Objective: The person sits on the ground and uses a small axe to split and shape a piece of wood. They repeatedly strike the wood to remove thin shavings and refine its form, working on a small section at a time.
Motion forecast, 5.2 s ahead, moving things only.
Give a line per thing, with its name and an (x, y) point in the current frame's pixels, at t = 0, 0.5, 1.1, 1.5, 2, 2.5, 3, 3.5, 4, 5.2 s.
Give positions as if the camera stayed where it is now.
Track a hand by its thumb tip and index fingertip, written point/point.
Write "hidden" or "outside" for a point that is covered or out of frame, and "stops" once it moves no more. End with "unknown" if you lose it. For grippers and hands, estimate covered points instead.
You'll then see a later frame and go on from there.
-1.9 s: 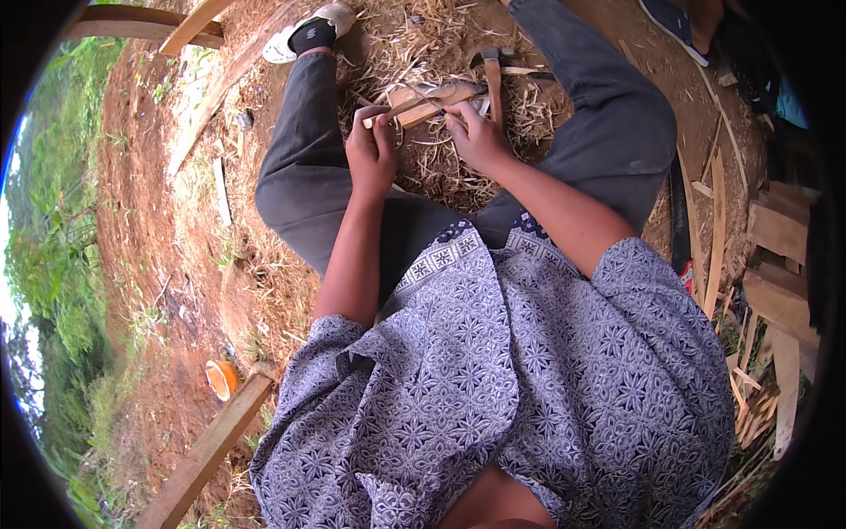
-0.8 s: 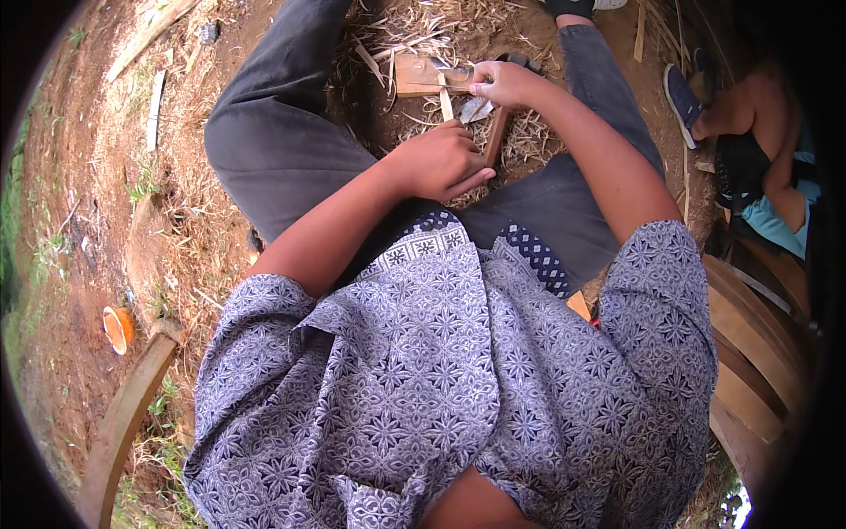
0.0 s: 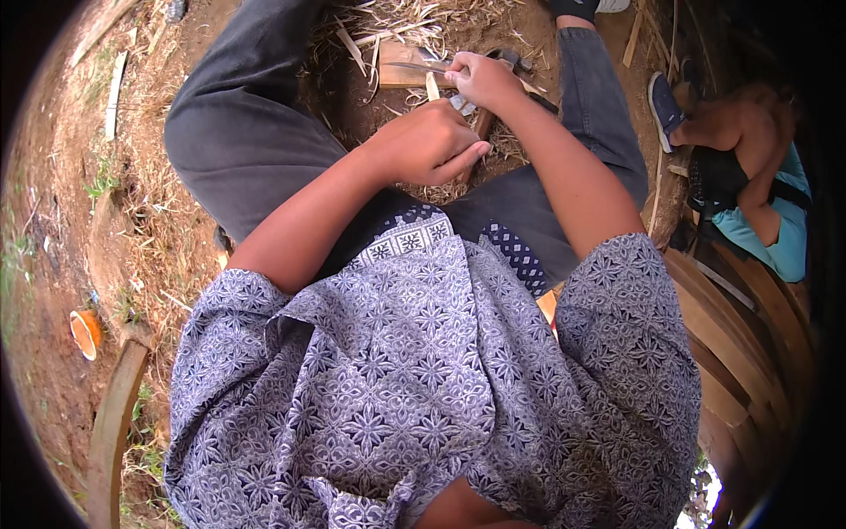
small carving knife: (434, 66) (454, 82) (436, 77) (453, 78) (444, 81) (459, 93) (446, 78) (442, 77) (460, 100) (442, 105)
pale wooden stick: (434, 93) (441, 103) (441, 103) (439, 105) (445, 111) (447, 119) (449, 120) (448, 119) (440, 118) (439, 124)
left hand: (480, 150)/(451, 155) (486, 171)/(458, 171) (485, 172)/(461, 174) (483, 173)/(460, 174) (488, 183)/(462, 182) (482, 198)/(459, 191) (477, 197)/(466, 193) (480, 197)/(469, 192) (491, 203)/(462, 189) (486, 203)/(467, 192)
right hand: (448, 74)/(456, 74) (469, 89)/(487, 94) (449, 85)/(467, 90) (468, 87)/(483, 92) (457, 88)/(475, 93) (471, 96)/(487, 96) (465, 87)/(481, 90) (461, 88)/(482, 89) (475, 104)/(494, 107) (461, 109)/(481, 110)

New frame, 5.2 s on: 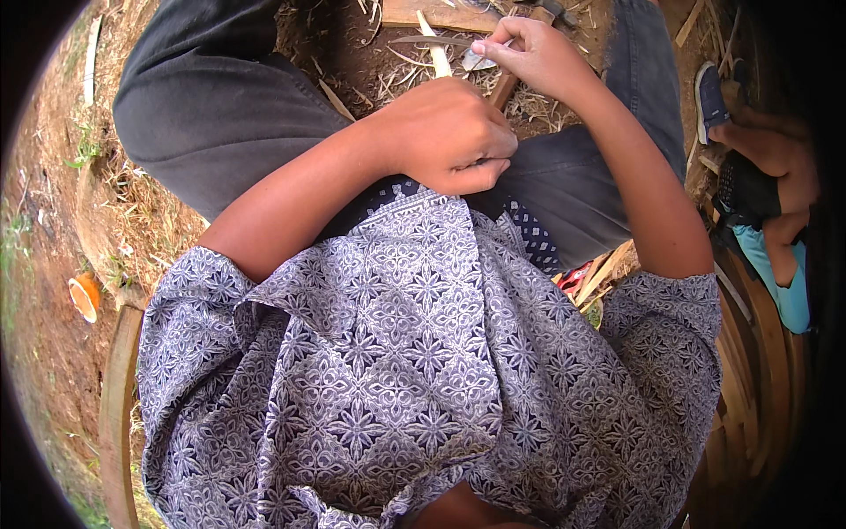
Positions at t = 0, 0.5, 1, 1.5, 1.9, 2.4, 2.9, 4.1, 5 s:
small carving knife: (449, 41) (438, 13) (451, 40) (452, 9) (431, 22) (454, 34) (431, 8) (451, 29) (431, 21)
left hand: (494, 167)/(472, 152) (499, 165)/(471, 151) (486, 171)/(461, 158) (510, 166)/(469, 153) (510, 161)/(470, 152) (507, 163)/(466, 155) (505, 164)/(463, 155) (512, 161)/(472, 151) (511, 160)/(481, 151)
right hand: (473, 47)/(497, 50) (455, 22)/(473, 25) (473, 49)/(497, 53) (458, 24)/(478, 35) (447, 29)/(461, 24) (469, 45)/(497, 58) (448, 16)/(471, 18) (467, 39)/(499, 54) (448, 27)/(474, 28)

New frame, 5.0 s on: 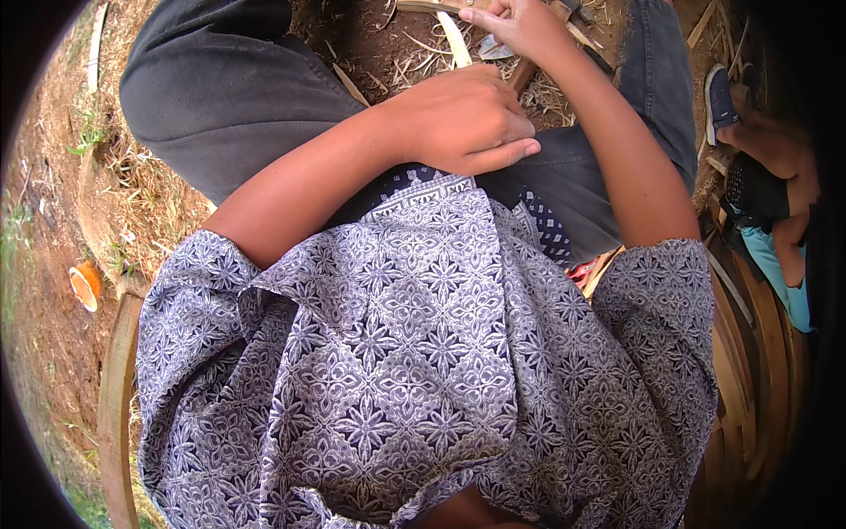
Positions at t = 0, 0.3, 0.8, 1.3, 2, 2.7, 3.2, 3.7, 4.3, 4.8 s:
small carving knife: (444, 8) outside (501, 21) (476, 18) (466, 22) (471, 12) (456, 11) outside (393, 19) (390, 24)
pale wooden stick: (461, 57) (462, 55) (476, 52) (475, 49) (468, 52) (470, 52) (464, 51) (460, 4) (402, 13) (402, 27)
left hand: (528, 149)/(497, 140) (532, 156)/(502, 135) (531, 167)/(509, 139) (530, 160)/(498, 137) (522, 152)/(495, 138) (524, 157)/(493, 142) (515, 154)/(487, 141) (466, 42)/(429, 68) outside/(368, 17) outside/(356, 31)
right hand: (462, 15)/(487, 16) (462, 2)/outside (521, 41)/(512, 25) (499, 28)/(512, 28) (488, 29)/(501, 29) (491, 17)/(504, 22) (475, 13)/(488, 18) outside (397, 36)/(400, 29) (394, 38)/(401, 33)

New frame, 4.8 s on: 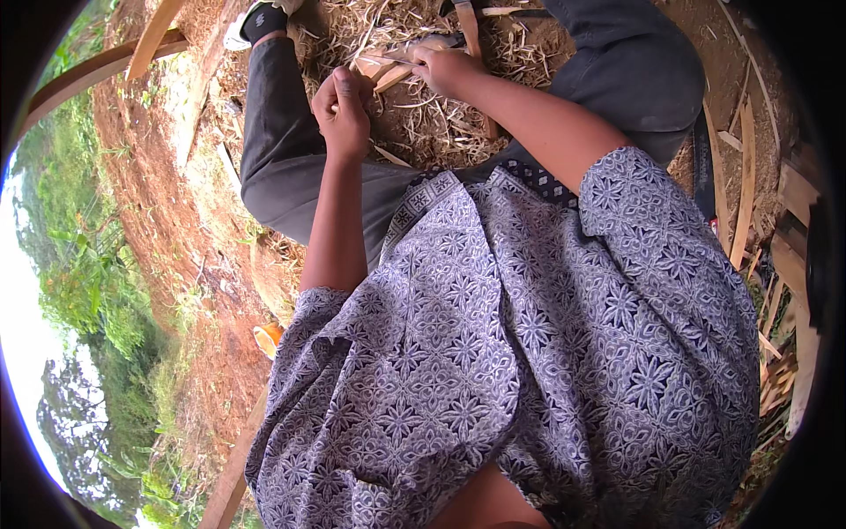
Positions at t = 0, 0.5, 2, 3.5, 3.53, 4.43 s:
small carving knife: (400, 60) (395, 64) (406, 52) (412, 45) stops
left hand: (338, 67)/(354, 98) (343, 66)/(360, 100) (341, 42)/(368, 68) (325, 57)/(359, 75) (327, 53)/(361, 71) (340, 50)/(365, 79)
right hand: (412, 68)/(416, 60) (413, 77)/(409, 63) (418, 62)/(419, 47) (421, 60)/(424, 50) (419, 57)/(422, 47) (427, 53)/(422, 39)

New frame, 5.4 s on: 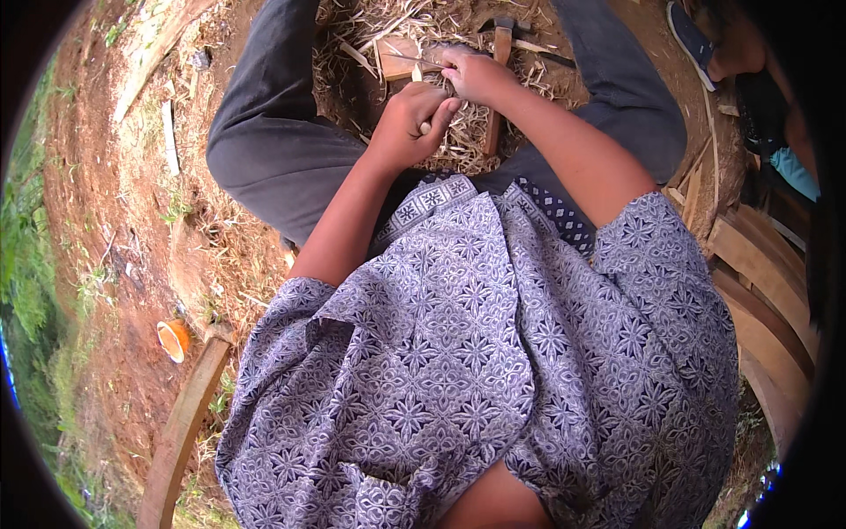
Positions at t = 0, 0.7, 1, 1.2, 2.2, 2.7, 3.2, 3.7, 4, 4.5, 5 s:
left hand: (456, 104)/(436, 114) (477, 114)/(458, 119) (480, 113)/(463, 118) (484, 126)/(463, 128) (465, 98)/(444, 107) (473, 115)/(444, 119) (472, 110)/(450, 119) (469, 106)/(451, 115) (469, 104)/(451, 113) (459, 106)/(438, 117) (474, 109)/(453, 117)
right hand: (443, 71)/(446, 67) (459, 72)/(463, 66) (448, 61)/(454, 57) (459, 66)/(466, 62) (463, 73)/(469, 68) (451, 63)/(465, 61) (446, 64)/(457, 59) (426, 58)/(443, 56) (449, 55)/(463, 53) (449, 67)/(467, 65) (436, 54)/(446, 50)

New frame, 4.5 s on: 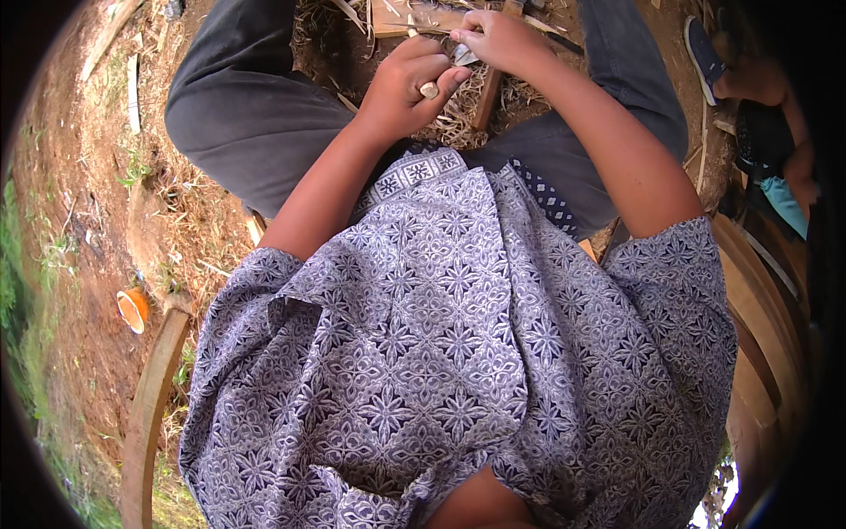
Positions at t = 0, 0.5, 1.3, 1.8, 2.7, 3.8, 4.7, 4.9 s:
small carving knife: (436, 30) (421, 17) (430, 17) (440, 27) (431, 27) (423, 15) (427, 11) (416, 7)
left hand: (465, 74)/(438, 82) (480, 80)/(454, 85) (489, 91)/(462, 89) (468, 66)/(448, 71) (466, 71)/(448, 73) (462, 55)/(439, 66) (445, 48)/(437, 56) (454, 53)/(444, 60)
right hand: (453, 35)/(470, 37) (441, 21)/(450, 19) (447, 20)/(458, 11) (457, 28)/(468, 24) (448, 24)/(460, 22) (437, 14)/(449, 12) (442, 5)/(453, 6) (431, 7)/(442, 5)

